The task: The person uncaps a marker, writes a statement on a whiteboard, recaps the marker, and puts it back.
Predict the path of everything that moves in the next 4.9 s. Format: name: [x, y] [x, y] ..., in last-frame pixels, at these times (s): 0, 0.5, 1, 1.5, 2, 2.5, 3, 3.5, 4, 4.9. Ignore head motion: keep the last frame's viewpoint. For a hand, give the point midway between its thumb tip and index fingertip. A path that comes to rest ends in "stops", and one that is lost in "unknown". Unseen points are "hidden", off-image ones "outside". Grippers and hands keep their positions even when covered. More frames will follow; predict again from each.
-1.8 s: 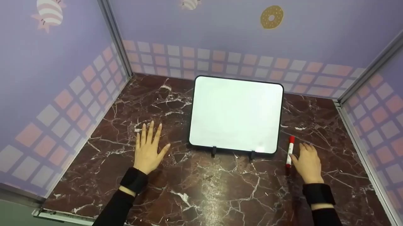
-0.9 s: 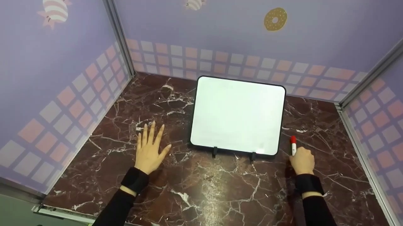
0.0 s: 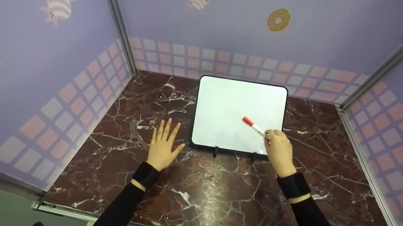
white marker with red end: [259, 131] [228, 149] [226, 152] [233, 147] [236, 146] [235, 146] [232, 145] [230, 149] [234, 138] [236, 132]
red marker cap: [247, 121] [213, 148] [210, 152] [188, 135] [169, 133] stops
left hand: [180, 132] [205, 142] [210, 150] [189, 134] [167, 131] [166, 130] [219, 139] [225, 147] [223, 140] [202, 112]
right hand: [264, 134] [233, 146] [229, 148] [238, 145] [241, 144] [241, 144] [236, 141] [232, 144] [241, 130] [232, 126]

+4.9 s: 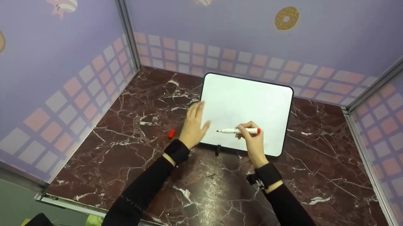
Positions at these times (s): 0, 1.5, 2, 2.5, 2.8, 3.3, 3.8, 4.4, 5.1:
white marker with red end: [239, 131] [226, 113] [226, 112] [234, 112] [234, 107] [232, 116] [236, 117] [237, 115] [241, 119]
left hand: [206, 109] [196, 115] stops
right hand: [236, 125] [218, 108] [218, 107] [225, 106] [225, 102] [223, 110] [228, 111] [228, 110] [234, 112]

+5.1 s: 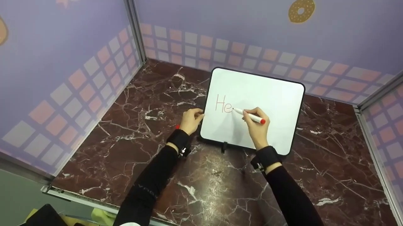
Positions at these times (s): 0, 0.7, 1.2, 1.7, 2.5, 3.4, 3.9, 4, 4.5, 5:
white marker with red end: [250, 116] [252, 106] [255, 118] [259, 107] [263, 117] [266, 119] [275, 118] [277, 119] [279, 123] [282, 121]
right hand: [242, 109] [244, 101] [246, 112] [250, 101] [255, 111] [258, 113] [268, 111] [270, 112] stops

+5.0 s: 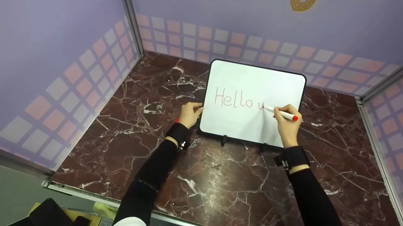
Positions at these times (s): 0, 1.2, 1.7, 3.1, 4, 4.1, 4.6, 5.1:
white marker with red end: [282, 114] [291, 117] [297, 115] [305, 110] [310, 120] [309, 119] [311, 119] [312, 114]
right hand: [273, 106] [283, 110] [289, 107] [296, 102] [302, 112] [301, 111] [302, 111] [303, 107]

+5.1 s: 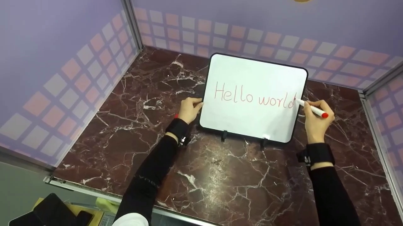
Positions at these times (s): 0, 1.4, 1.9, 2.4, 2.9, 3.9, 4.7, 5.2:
white marker with red end: [313, 109] [319, 113] [319, 114] [329, 115] [324, 119] [266, 118] [253, 122] [243, 120]
red marker cap: [176, 116] [176, 116] [176, 116] [176, 116] [179, 117] [231, 116] [231, 119] [227, 119]
left hand: [201, 98] [201, 98] [201, 98] [186, 93] [175, 117] [228, 114] [230, 117] [225, 117]
right hand: [304, 101] [310, 106] [310, 106] [319, 107] [314, 109] [258, 112] [244, 117] [242, 117]

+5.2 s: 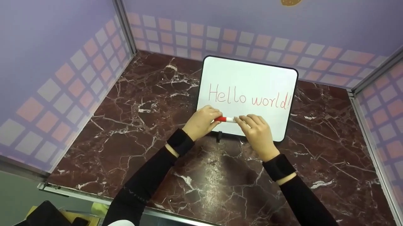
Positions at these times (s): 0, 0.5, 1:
white marker with red end: [237, 120] [265, 109] [302, 133]
red marker cap: [220, 119] [256, 100] [300, 123]
left hand: [219, 117] [211, 102] [189, 105]
right hand: [235, 117] [268, 110] [302, 131]

